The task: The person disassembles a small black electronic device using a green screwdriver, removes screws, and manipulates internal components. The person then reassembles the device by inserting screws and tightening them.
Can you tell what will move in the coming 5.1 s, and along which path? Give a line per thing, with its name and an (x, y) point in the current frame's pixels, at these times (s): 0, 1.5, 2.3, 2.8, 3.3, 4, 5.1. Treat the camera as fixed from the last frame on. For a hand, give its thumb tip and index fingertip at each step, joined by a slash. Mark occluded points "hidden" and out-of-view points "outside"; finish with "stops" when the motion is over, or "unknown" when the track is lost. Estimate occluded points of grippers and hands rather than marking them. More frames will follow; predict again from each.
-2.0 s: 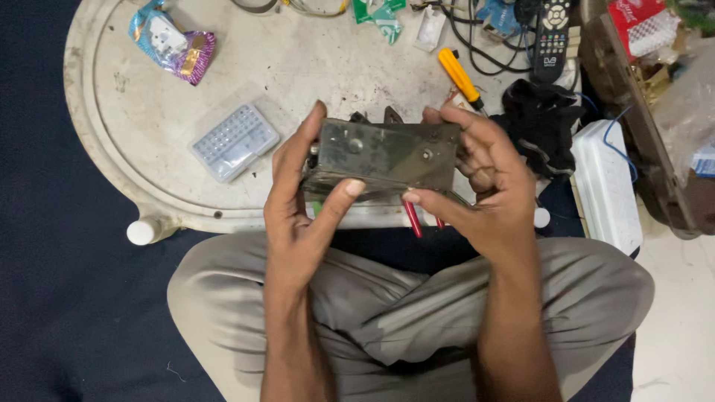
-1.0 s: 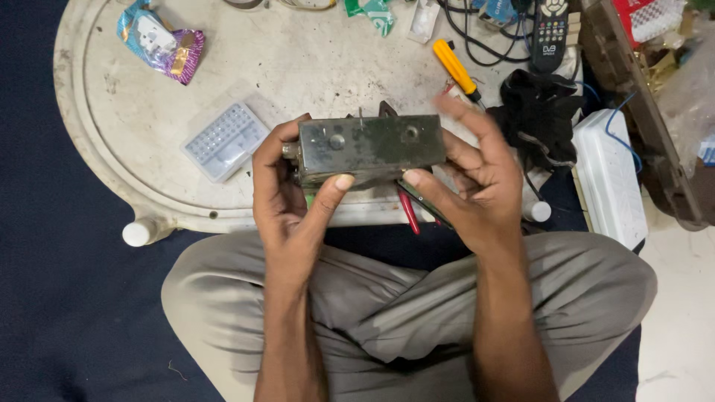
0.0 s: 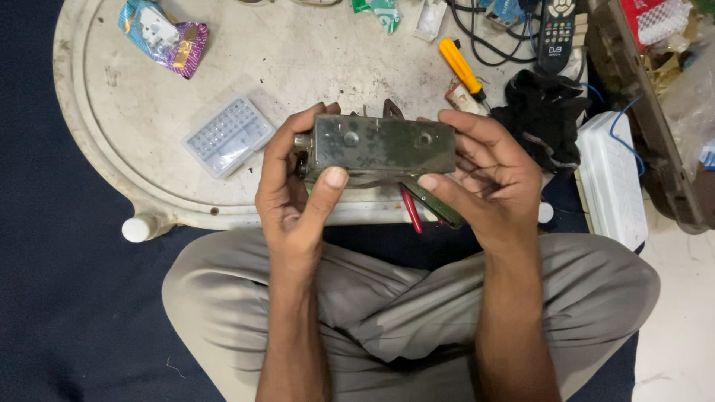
dark metal set-top box: (383, 147) (390, 156) (382, 174) (379, 185) (372, 180) (399, 159) (443, 144)
left hand: (343, 172)/(315, 123) (347, 181)/(321, 127) (330, 199)/(312, 139) (320, 215)/(306, 156) (316, 205)/(301, 145) (366, 189)/(331, 136) (376, 200)/(281, 116)
right hand: (425, 179)/(445, 116) (458, 150)/(455, 132) (457, 169)/(453, 154) (458, 175)/(450, 163) (447, 173)/(446, 155) (462, 141)/(468, 130) (557, 128)/(565, 114)

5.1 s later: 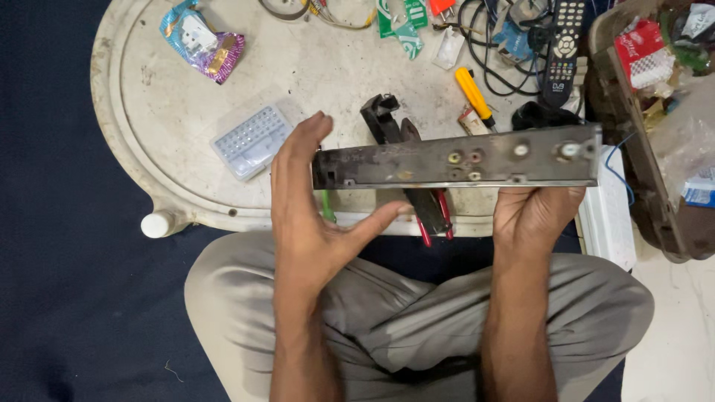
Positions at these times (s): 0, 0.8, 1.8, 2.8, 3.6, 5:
dark metal set-top box: (456, 161) (496, 167) (450, 150) (447, 144) (449, 148) (438, 144)
left hand: (402, 205)/(323, 121) (395, 217)/(351, 173) (378, 204)/(333, 166) (397, 187)/(364, 148) (386, 186)/(362, 150) (372, 183)/(339, 126)
right hand: (563, 152)/(570, 140) (551, 150)/(562, 124) (562, 152)/(564, 140) (407, 150)/(400, 133) (471, 129)/(474, 105) (505, 126)/(513, 113)

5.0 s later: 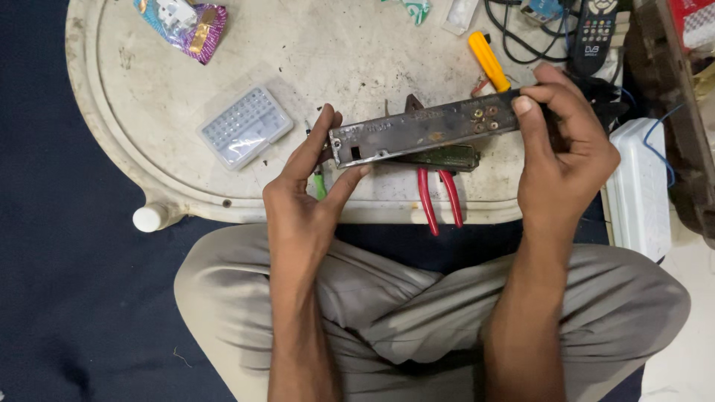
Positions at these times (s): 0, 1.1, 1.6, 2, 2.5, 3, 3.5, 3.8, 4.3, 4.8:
dark metal set-top box: (441, 126) (449, 138) (438, 144) (438, 156) (441, 172) (441, 166) (438, 165) (440, 164) (439, 160) (443, 167)
left hand: (367, 171)/(327, 108) (367, 194)/(353, 140) (366, 193)/(355, 141) (367, 202)/(363, 145) (364, 213)/(361, 158) (364, 208)/(358, 154) (361, 211)/(361, 148) (360, 210)/(361, 146) (263, 165)/(264, 152) (270, 160)/(269, 157)
right hand: (522, 103)/(531, 87) (380, 191)/(390, 137) (405, 168)/(395, 123) (404, 187)/(396, 136) (397, 181)/(393, 154) (390, 198)/(390, 150) (399, 203)/(388, 146) (401, 199)/(394, 147) (406, 192)/(397, 138) (402, 199)/(386, 150)

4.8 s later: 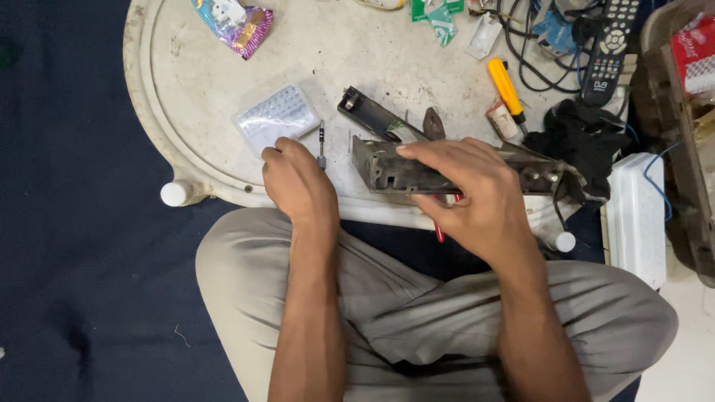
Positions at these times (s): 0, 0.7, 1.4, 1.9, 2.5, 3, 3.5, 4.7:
dark metal set-top box: (458, 169) (446, 170) (443, 164) (428, 152) (409, 140) (413, 145) (408, 138) (398, 134)
left hand: (290, 157)/(289, 155) (338, 143)/(328, 134) (380, 167)/(378, 144) (389, 166)/(379, 148) (393, 171)/(380, 155) (391, 172)/(379, 155) (399, 172)/(387, 158) (400, 170)/(396, 148)
right hand: (417, 196)/(408, 149) (413, 183)/(408, 139) (413, 184)/(418, 132) (417, 177)/(429, 122) (398, 184)/(441, 127) (396, 193)/(418, 127) (407, 176)/(426, 124) (407, 176)/(422, 134)

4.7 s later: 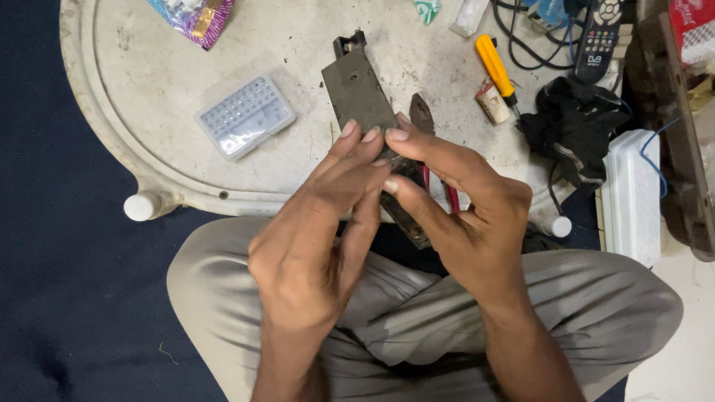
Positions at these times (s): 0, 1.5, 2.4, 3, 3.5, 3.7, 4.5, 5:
dark metal set-top box: (378, 140) (379, 141) (374, 125) (375, 131) (374, 130) (375, 131) (382, 131) (406, 123)
left hand: (381, 184)/(374, 161) (381, 183)/(368, 161) (390, 180)/(383, 150) (389, 166)/(368, 149) (389, 168)/(367, 159) (393, 166)/(371, 158) (399, 168)/(371, 154) (345, 162)/(321, 150)
right hand: (390, 183)/(406, 138) (387, 179)/(400, 128) (389, 175)/(400, 128) (390, 176)/(402, 121) (391, 173)/(406, 127) (391, 172)/(409, 125) (372, 186)/(416, 119) (400, 173)/(459, 97)

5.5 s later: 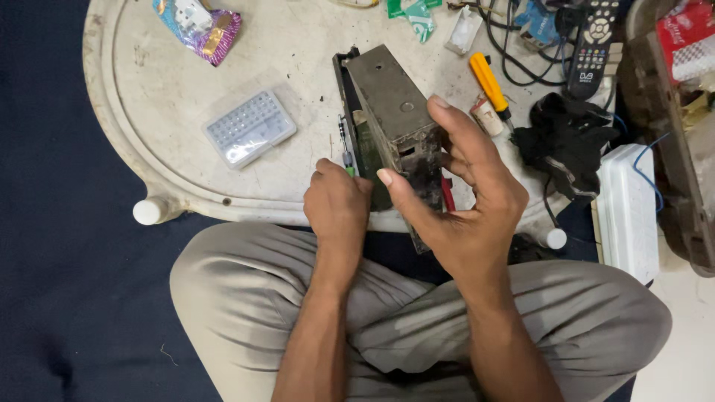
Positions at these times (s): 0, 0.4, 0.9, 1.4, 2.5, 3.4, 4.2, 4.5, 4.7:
dark metal set-top box: (399, 132) (402, 134) (406, 134) (409, 130) (401, 122) (409, 121) (417, 119) stops
green screwdriver: (349, 165) (353, 174) (327, 241) hidden hidden hidden (565, 324) (547, 305) (528, 292)
left hand: (357, 179)/(333, 176) (358, 176)/(336, 175) (327, 191)/(306, 187) (430, 282)/(389, 293) (413, 272)/(411, 275) (457, 298)/(439, 275) (453, 329)/(405, 288) (440, 338)/(409, 291) (458, 342)/(409, 314)
right hand: (390, 175)/(440, 113) (389, 171)/(439, 101) (392, 168)/(446, 95) (382, 174)/(441, 103) (372, 173)/(432, 107) (381, 170)/(437, 108) (384, 172)/(447, 108) (387, 168)/(453, 105) (388, 169)/(456, 102)

